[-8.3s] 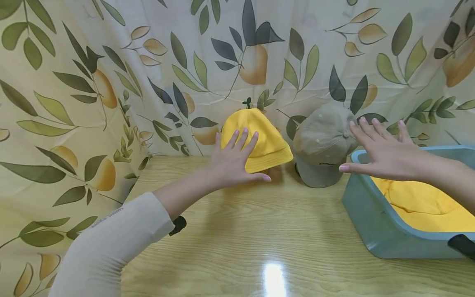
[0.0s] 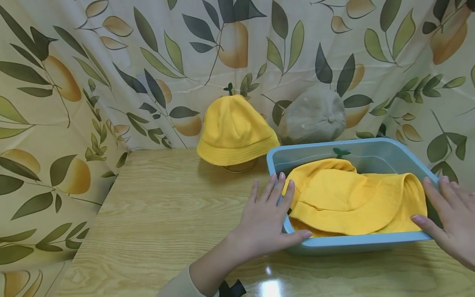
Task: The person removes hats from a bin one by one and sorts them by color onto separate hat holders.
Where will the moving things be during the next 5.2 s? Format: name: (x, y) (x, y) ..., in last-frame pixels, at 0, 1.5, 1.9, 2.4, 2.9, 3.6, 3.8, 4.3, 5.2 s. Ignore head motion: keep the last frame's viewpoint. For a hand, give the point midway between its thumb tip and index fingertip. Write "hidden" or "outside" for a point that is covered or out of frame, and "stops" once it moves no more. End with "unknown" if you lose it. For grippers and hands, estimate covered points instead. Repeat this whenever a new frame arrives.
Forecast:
blue plastic bin: (354, 198) (339, 197) (331, 197) (321, 197) (307, 196) (294, 197) (290, 196) (281, 198) (269, 197)
yellow bucket hat: (344, 199) (329, 199) (322, 198) (314, 198) (302, 197) (288, 197) (284, 197) (275, 198) (263, 198)
left hand: (310, 205) (298, 205) (288, 204) (280, 205) (269, 207) (250, 207) (246, 206) unknown
right hand: (425, 191) (406, 195) (397, 195) (385, 195) (370, 198) (352, 206) (346, 207) (334, 211) (316, 205)

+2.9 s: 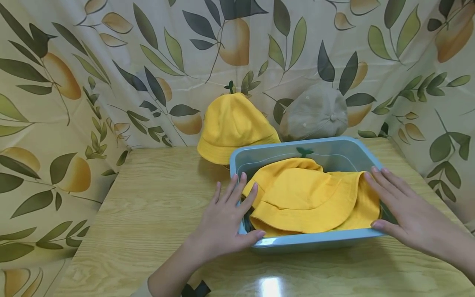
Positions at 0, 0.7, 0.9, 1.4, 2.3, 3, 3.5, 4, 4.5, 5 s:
blue plastic bin: (309, 196) (295, 197) (291, 196) (282, 197) (270, 197) (274, 197) stops
yellow bucket hat: (304, 197) (289, 197) (285, 197) (276, 198) (263, 198) (265, 197) (266, 196) (272, 191) (275, 178) (285, 171)
left hand: (270, 207) (251, 206) (246, 206) unknown
right hand: (372, 198) (354, 206) (348, 207) (336, 211) (318, 205) (304, 162) (313, 180) (326, 177) (318, 158) (321, 142)

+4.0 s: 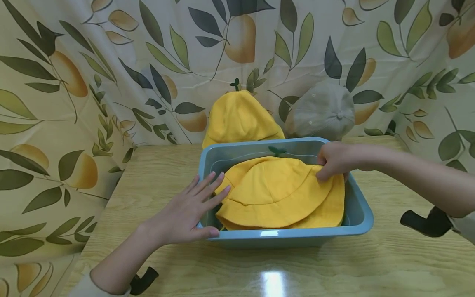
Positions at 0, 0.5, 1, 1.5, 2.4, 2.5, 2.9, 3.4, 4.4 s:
yellow bucket hat: (278, 190) (282, 177) (293, 170) (285, 175) (243, 166) (240, 161) (241, 128) (239, 97) (229, 19)
left hand: (233, 207) (235, 202) (264, 184) (239, 165) (215, 123) (216, 114) (208, 73) (193, 56) (162, 43)
right hand: (333, 175) (326, 157) (329, 140) (328, 153) (303, 192) (299, 193) (296, 176) (305, 126) (311, 20)

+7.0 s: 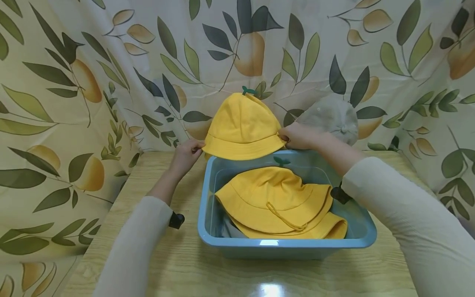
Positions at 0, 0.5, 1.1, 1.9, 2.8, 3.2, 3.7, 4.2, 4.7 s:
yellow bucket hat: (272, 199) (272, 199) (272, 199) (272, 199) (272, 203) (278, 199) (277, 187) (273, 168) (269, 165)
left hand: (212, 146) (212, 151) (220, 162) (231, 205) (232, 208) unknown
right hand: (297, 142) (299, 139) (294, 140) (256, 169) (238, 191) (255, 183) (274, 161) (287, 137) (286, 121)

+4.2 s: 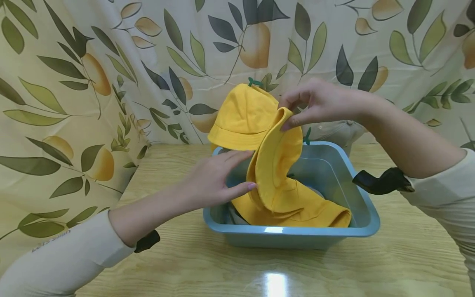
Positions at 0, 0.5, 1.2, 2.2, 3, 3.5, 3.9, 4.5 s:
yellow bucket hat: (277, 159) (273, 156) (269, 154) (270, 150) (270, 143) (274, 129) (277, 113) (259, 53)
left hand: (263, 170) (262, 162) (273, 145) (272, 146) (251, 146) (218, 132) (218, 130) (191, 86)
right hand: (292, 128) (290, 112) (271, 140) (271, 148) (307, 142) (345, 112) (354, 98) (356, 64)

